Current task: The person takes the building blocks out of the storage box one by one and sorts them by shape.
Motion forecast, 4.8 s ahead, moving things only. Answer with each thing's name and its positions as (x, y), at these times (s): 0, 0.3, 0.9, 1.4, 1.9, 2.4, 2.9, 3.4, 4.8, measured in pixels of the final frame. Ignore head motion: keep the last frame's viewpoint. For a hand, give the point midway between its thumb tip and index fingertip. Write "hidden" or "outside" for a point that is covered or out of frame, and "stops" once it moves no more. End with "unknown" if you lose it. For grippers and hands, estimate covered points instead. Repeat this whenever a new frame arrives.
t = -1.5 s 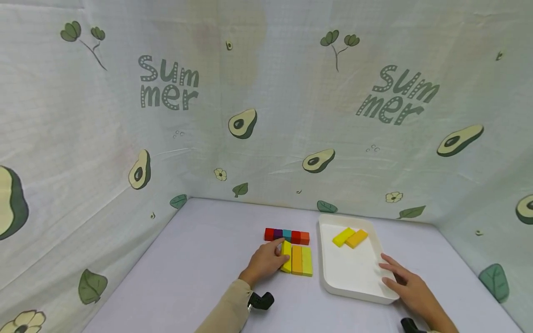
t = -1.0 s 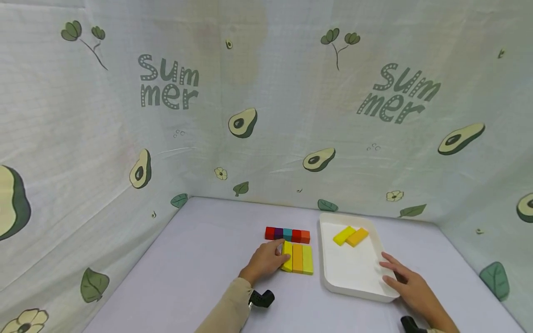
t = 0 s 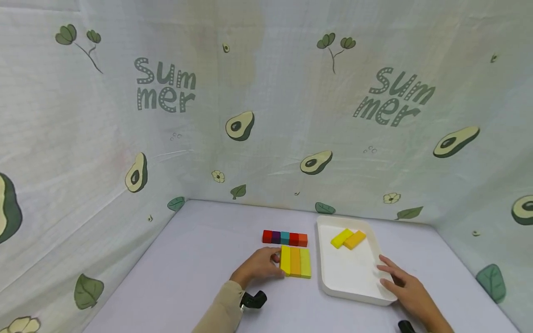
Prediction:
left hand: (286, 268) (285, 266) (295, 247) (332, 234) (354, 234) (355, 231) (354, 234) (353, 235) (346, 246)

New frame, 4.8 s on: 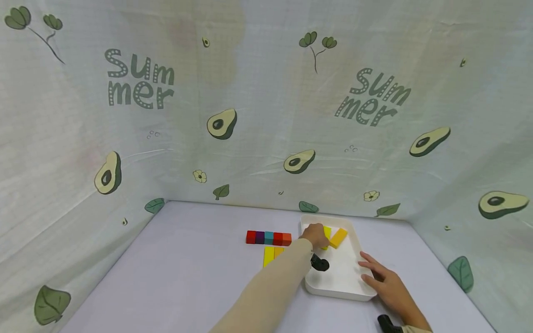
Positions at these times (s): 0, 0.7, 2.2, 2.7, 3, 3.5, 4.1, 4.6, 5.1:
left hand: (328, 244) (332, 247) (330, 235) (331, 240) (332, 243) (330, 244) (329, 237) (328, 229) (322, 225)

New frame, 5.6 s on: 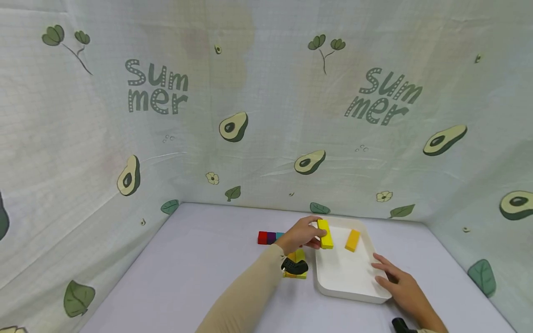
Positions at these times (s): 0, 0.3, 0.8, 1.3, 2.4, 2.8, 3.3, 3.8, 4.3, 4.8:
yellow rectangular block: (325, 234) (320, 231) (318, 231) (310, 235) (282, 252) (272, 257) (267, 257) (268, 258) stops
left hand: (328, 228) (323, 226) (321, 225) (314, 229) (284, 247) (275, 250) (269, 250) (270, 253) stops

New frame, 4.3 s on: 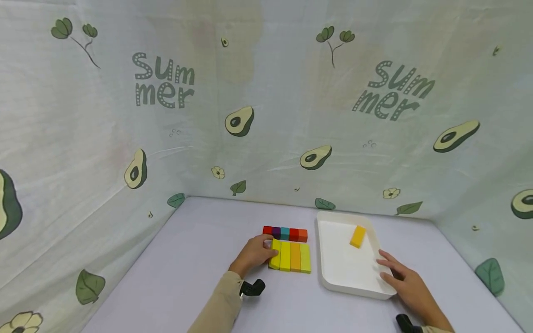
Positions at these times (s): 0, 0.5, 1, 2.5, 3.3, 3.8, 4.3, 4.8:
left hand: (277, 249) (276, 251) (274, 242) (337, 234) (354, 240) stops

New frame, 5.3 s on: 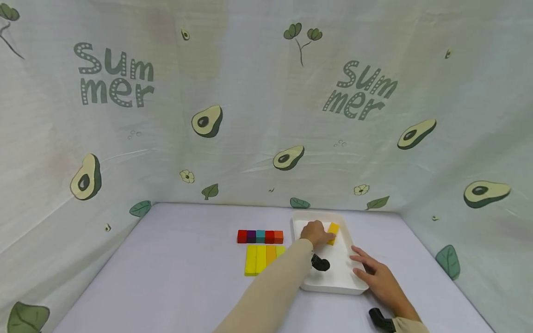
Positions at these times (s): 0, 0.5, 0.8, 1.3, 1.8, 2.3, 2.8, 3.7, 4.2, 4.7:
orange rectangular block: (332, 233) (332, 233) (332, 232) (333, 234) (331, 230) (324, 228) (319, 229) (314, 234) (308, 233) (299, 238)
left hand: (332, 240) (332, 242) (332, 242) (331, 242) (330, 235) (325, 235) (322, 230) (317, 231) (310, 230) (301, 233)

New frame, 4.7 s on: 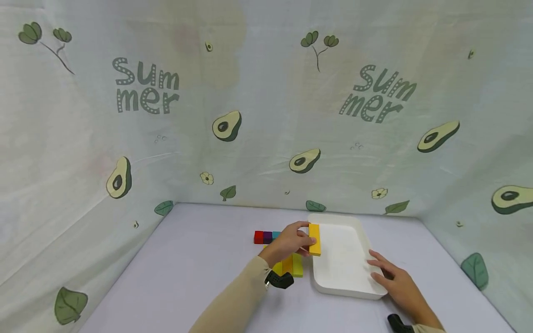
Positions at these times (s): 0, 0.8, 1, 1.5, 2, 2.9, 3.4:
orange rectangular block: (315, 240) (290, 246) (283, 248) (265, 252) (255, 255) (256, 260) (257, 260)
left hand: (317, 235) (291, 241) (284, 242) (265, 246) (254, 248) (256, 253) (257, 254)

